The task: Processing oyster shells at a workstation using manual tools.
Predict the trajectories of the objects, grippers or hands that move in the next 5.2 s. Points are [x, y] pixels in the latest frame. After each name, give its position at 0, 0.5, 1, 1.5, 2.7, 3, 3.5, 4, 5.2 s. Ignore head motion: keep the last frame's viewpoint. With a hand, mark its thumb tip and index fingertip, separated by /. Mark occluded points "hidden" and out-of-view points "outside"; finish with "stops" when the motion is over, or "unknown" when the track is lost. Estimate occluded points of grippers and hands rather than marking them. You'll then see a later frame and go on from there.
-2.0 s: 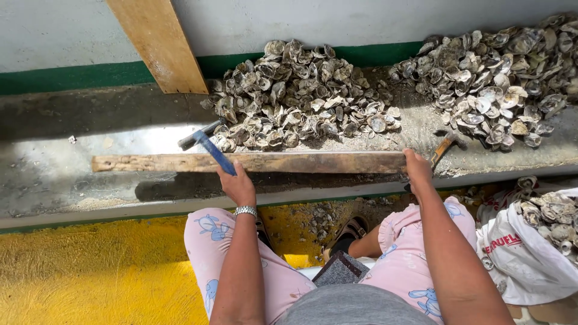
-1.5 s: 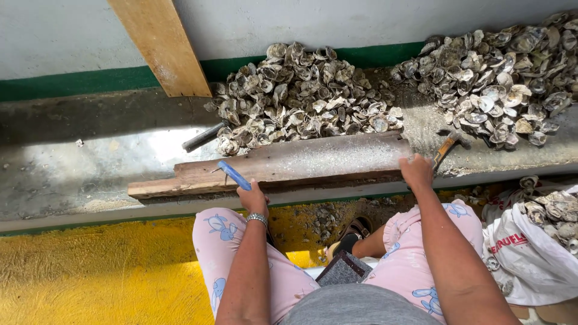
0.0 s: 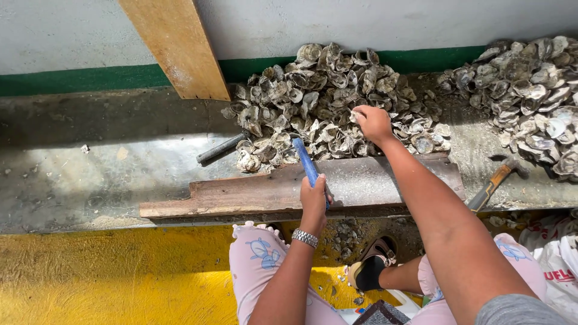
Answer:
blue-handled punch tool: [307, 164] [343, 162] [341, 178] [351, 180] [352, 183] [363, 191] [386, 213] [350, 188] [299, 166]
claw hammer with orange and black handle: [491, 186] [491, 186] [474, 185] [507, 160] [418, 189] [419, 180] [422, 186] stops
small oyster shell: [356, 116] [377, 187] [377, 187] [377, 187] [377, 187] [393, 195] [408, 209] [454, 197] hidden
left hand: [323, 176]/[322, 182] [342, 179]/[341, 179] [339, 200]/[327, 184] [345, 197]/[337, 184] [347, 201]/[340, 188] [354, 208]/[349, 194] [368, 228]/[369, 210] [345, 212]/[341, 195] [304, 183]/[301, 174]
right hand: [357, 117]/[355, 111] [383, 192]/[384, 175] [449, 193]/[452, 195] [477, 202]/[470, 189] [418, 214]/[425, 212] [422, 200]/[437, 188] [409, 198]/[406, 197] [460, 196]/[460, 193] [380, 140]/[374, 132]

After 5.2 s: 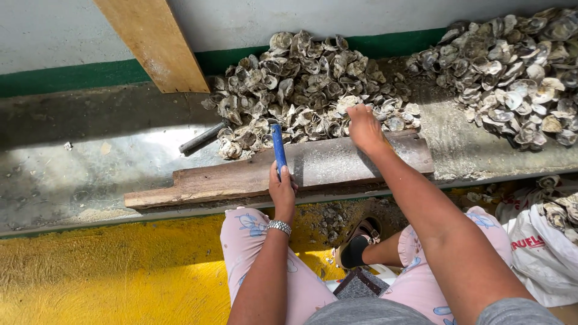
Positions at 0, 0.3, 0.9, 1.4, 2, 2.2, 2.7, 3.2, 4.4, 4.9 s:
blue-handled punch tool: [279, 151] [286, 151] [288, 150] [306, 152] [285, 151] [287, 152] [289, 152] [290, 146] [272, 146] [290, 147]
claw hammer with orange and black handle: [394, 160] [394, 160] [394, 160] [394, 160] [390, 143] [380, 162] [347, 171] [362, 170] [389, 156] [389, 156]
rough oyster shell: hidden [344, 99] [353, 112] [336, 154] [336, 154] [336, 154] [336, 154] [336, 154] [339, 148] [337, 157]
left hand: [284, 166]/[282, 158] [290, 167]/[287, 160] [291, 166]/[286, 158] [304, 168]/[298, 159] [289, 165]/[278, 159] [297, 171]/[280, 159] [298, 173]/[281, 158] [301, 171]/[292, 151] [287, 166]/[284, 154] [295, 170]/[292, 156]
right hand: [354, 122]/[348, 115] [349, 104]/[345, 98] [360, 111]/[357, 111] [355, 167]/[351, 151] [385, 161]/[389, 156] [368, 167]/[367, 163] [341, 175]/[344, 180] [355, 170]/[353, 175] [344, 149]/[338, 142] [343, 153]/[342, 152]

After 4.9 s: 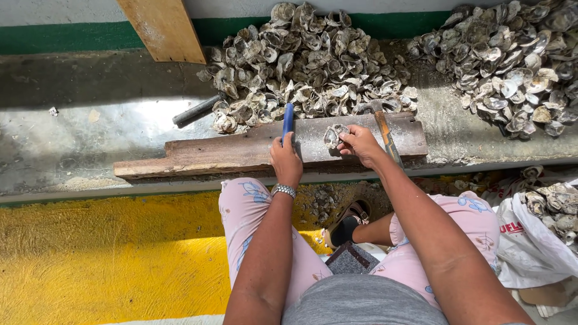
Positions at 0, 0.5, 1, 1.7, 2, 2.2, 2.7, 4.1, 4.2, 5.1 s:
blue-handled punch tool: [288, 125] [294, 117] [324, 126] [329, 138] [330, 138] [329, 138] [329, 140] [300, 129] [308, 130] [330, 148]
claw hammer with orange and black handle: [387, 137] [387, 137] [385, 136] [382, 153] [383, 153] [382, 147] [371, 144] [396, 149] [396, 149] [377, 172]
left hand: [292, 148]/[290, 134] [300, 146]/[300, 132] [311, 151]/[308, 128] [312, 162]/[311, 142] [313, 161]/[312, 141] [314, 165]/[312, 142] [314, 166]/[312, 146] [298, 155]/[291, 141] [304, 154]/[299, 141] [314, 172]/[313, 154]
right hand: [341, 134]/[339, 133] [348, 134]/[342, 129] [381, 146]/[395, 139] [377, 165]/[390, 139] [377, 165]/[388, 139] [378, 163]/[388, 137] [368, 156]/[376, 129] [348, 135]/[349, 129] [360, 135]/[364, 127] [371, 185]/[370, 173]

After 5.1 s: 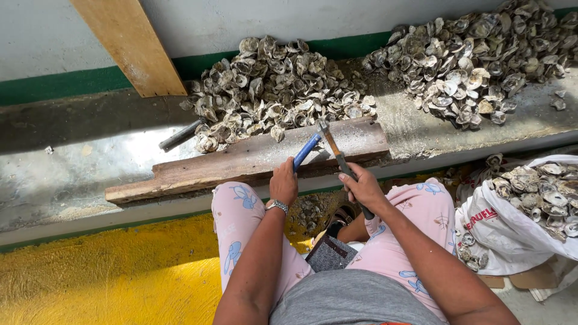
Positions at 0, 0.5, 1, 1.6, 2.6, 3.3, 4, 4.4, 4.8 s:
blue-handled punch tool: [305, 152] [302, 157] [302, 154] [304, 145] [245, 152] [255, 148] [280, 149] [290, 149] [291, 146]
claw hammer with orange and black handle: [343, 164] [336, 169] [352, 140] [351, 142] [351, 142] [351, 142] [350, 144] [351, 156] [342, 160]
rough oyster shell: [319, 145] [319, 145] [319, 145] [339, 144] hidden hidden hidden hidden hidden
grey oyster shell half: [277, 134] [277, 134] [277, 134] [277, 134] [277, 134] [289, 138] [298, 146] stops
left hand: [293, 175]/[291, 159] [295, 176]/[290, 162] [298, 176]/[293, 163] [303, 170]/[296, 153] [261, 164]/[258, 163] [268, 162]/[263, 159] [282, 171]/[274, 161] [290, 169]/[282, 157] [289, 167]/[282, 156]
right hand: [340, 177]/[341, 168] [335, 174]/[336, 182] [348, 145]/[357, 134] [341, 142]/[344, 141] [290, 148]/[290, 145] [295, 137]/[291, 131] [348, 158]/[355, 149] [349, 178]/[349, 174] [341, 178]/[343, 177]

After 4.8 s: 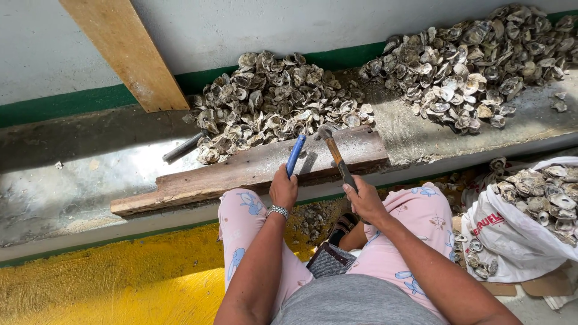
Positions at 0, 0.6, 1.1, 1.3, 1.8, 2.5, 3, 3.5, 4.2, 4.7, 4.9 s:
blue-handled punch tool: [294, 156] [296, 158] [306, 162] [318, 176] [315, 169] [317, 169] [284, 156] [246, 154] [240, 154] [245, 153] [245, 152]
claw hammer with orange and black handle: [341, 167] [331, 166] [350, 155] [345, 151] stops
grey oyster shell half: [302, 154] [302, 154] [322, 151] [330, 163] [344, 163] [347, 159] hidden hidden hidden hidden hidden
left hand: [292, 176]/[286, 166] [292, 177]/[285, 167] [296, 182]/[294, 166] [300, 190]/[306, 177] [298, 186]/[301, 170] [302, 184]/[304, 169] [279, 176]/[274, 160] [260, 171]/[253, 163] [256, 167]/[248, 160] stops
right hand: [344, 186]/[346, 185] [333, 179]/[337, 182] [350, 167]/[359, 159] [345, 157]/[344, 154] [341, 163]/[341, 159] [346, 158]/[347, 154] [465, 136]/[464, 139] [356, 166]/[354, 163] [321, 153]/[321, 154] [295, 126]/[296, 120] [272, 132]/[269, 112]

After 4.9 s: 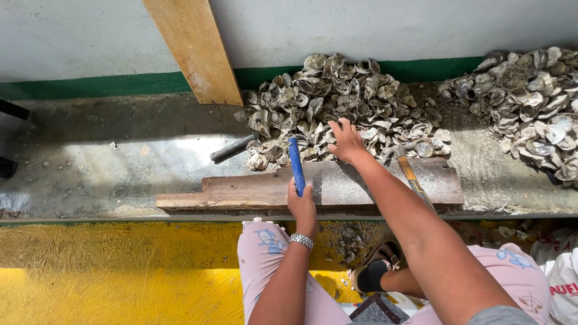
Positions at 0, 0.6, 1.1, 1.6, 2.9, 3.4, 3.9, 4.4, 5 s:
blue-handled punch tool: [297, 166] [301, 166] [302, 168] [309, 168] [309, 174] [339, 178] [338, 177] [330, 173] [344, 184]
claw hammer with orange and black handle: [415, 183] [415, 183] [415, 183] [412, 188] [415, 186] [395, 199] [406, 199] [398, 188] [414, 184]
round oyster shell: hidden [337, 143] [337, 155] [342, 175] [342, 175] [342, 175] [342, 175] [342, 175] [363, 176]
left hand: [309, 187]/[300, 175] [312, 186]/[303, 175] [312, 189]/[302, 178] [317, 191]/[309, 179] [310, 189]/[315, 193] [334, 195]/[326, 184] [333, 196]/[325, 185] [327, 190]/[320, 184] [340, 203]/[340, 197]
right hand: [330, 146]/[330, 122] [341, 144]/[338, 134] [333, 164]/[333, 158] [406, 215]/[411, 198] [408, 208]/[408, 205] [392, 222]/[392, 225] [397, 225]/[395, 228] [389, 212]/[387, 215] [394, 198]/[417, 177]

